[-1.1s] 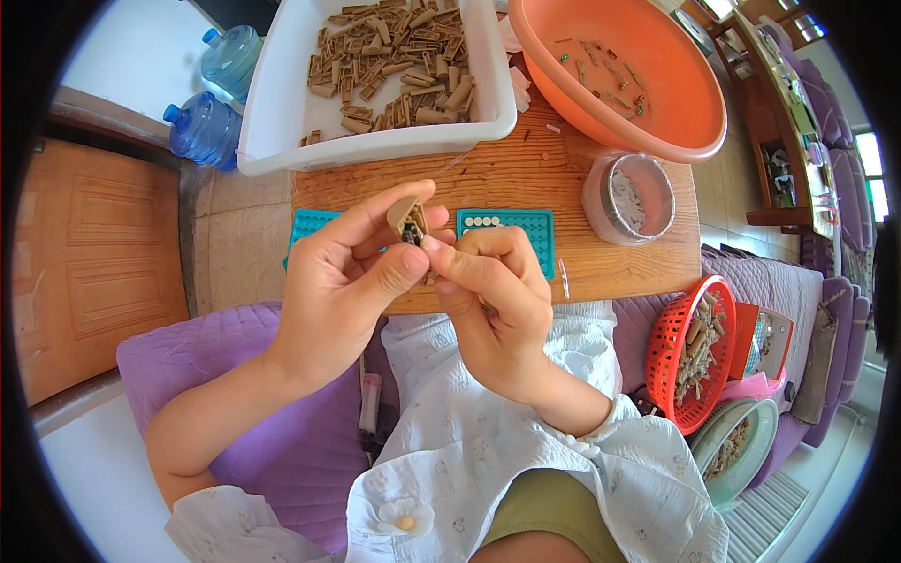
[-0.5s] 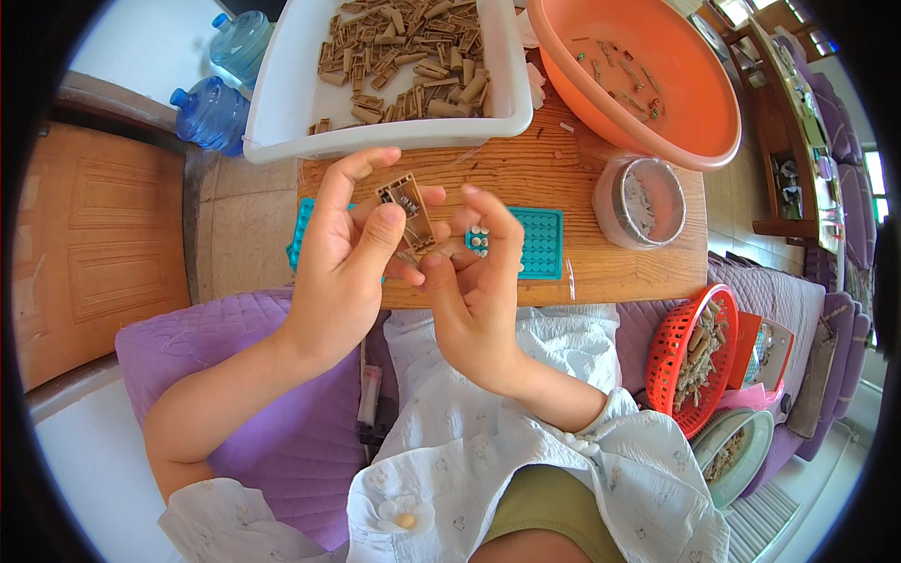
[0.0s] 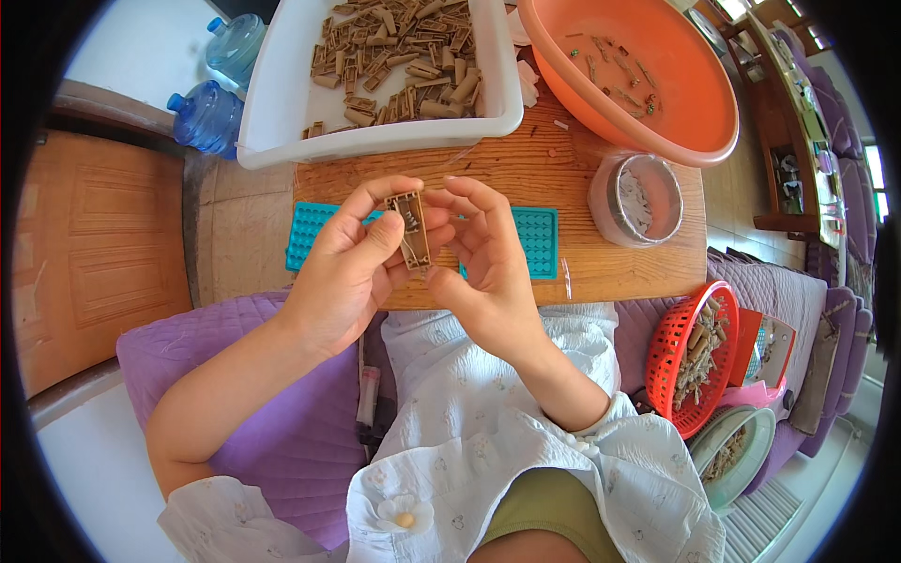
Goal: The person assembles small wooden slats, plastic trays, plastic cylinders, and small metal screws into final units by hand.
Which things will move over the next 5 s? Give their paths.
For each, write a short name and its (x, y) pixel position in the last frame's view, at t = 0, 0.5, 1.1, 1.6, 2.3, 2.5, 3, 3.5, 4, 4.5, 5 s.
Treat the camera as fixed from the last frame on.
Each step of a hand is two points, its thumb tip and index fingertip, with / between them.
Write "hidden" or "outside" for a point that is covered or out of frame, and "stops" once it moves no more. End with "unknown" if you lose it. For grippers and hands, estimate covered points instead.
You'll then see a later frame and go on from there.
brown plastic casing half: (410, 231) (424, 238) (427, 259) (441, 273) (433, 288) (441, 285) (447, 279) (438, 286) (446, 284) (444, 284) (446, 312)
silver button battery: hidden hidden hidden (476, 271) (436, 281) hidden hidden hidden hidden hidden hidden
silver button battery: hidden hidden hidden hidden (515, 268) (504, 270) (460, 278) hidden hidden hidden hidden
left hand: (394, 207)/(415, 185) (422, 244)/(438, 214) (425, 244)/(439, 229) (445, 272)/(452, 238) (431, 278)/(454, 263) (435, 286)/(457, 265) (448, 289)/(457, 261) (437, 294)/(457, 273) (442, 293)/(460, 271) (441, 296)/(455, 274) (440, 323)/(452, 307)
right hand: (435, 264)/(452, 183) (426, 253)/(432, 208) (523, 242)/(524, 229) (479, 265)/(490, 253) (524, 249)/(525, 235) (523, 252)/(523, 244) (463, 281)/(470, 271) (530, 256)/(531, 237) (523, 270)/(523, 262) (455, 289)/(464, 281) (457, 326)/(455, 289)

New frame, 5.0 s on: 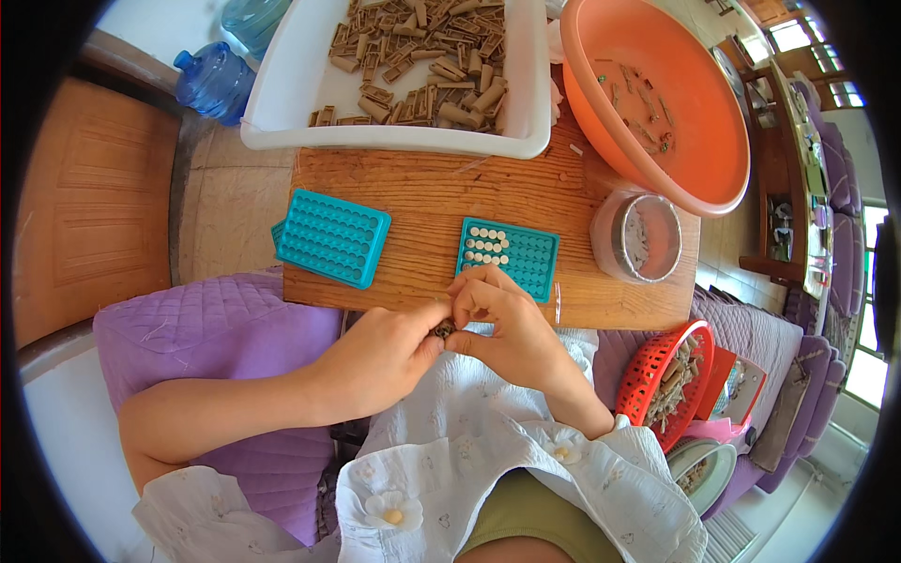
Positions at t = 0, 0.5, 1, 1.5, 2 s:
brown plastic casing half: (442, 329) (440, 297) (446, 292) (436, 281) (440, 280)
left hand: (436, 341)/(449, 325) (448, 298)/(461, 283) (454, 305)/(462, 287) (440, 292)/(454, 275) (445, 288)/(454, 270)
right hand: (451, 343)/(454, 307) (468, 296)/(439, 226) (379, 88)/(378, 70) (364, 63)/(364, 65) (408, 1)/(407, 4)

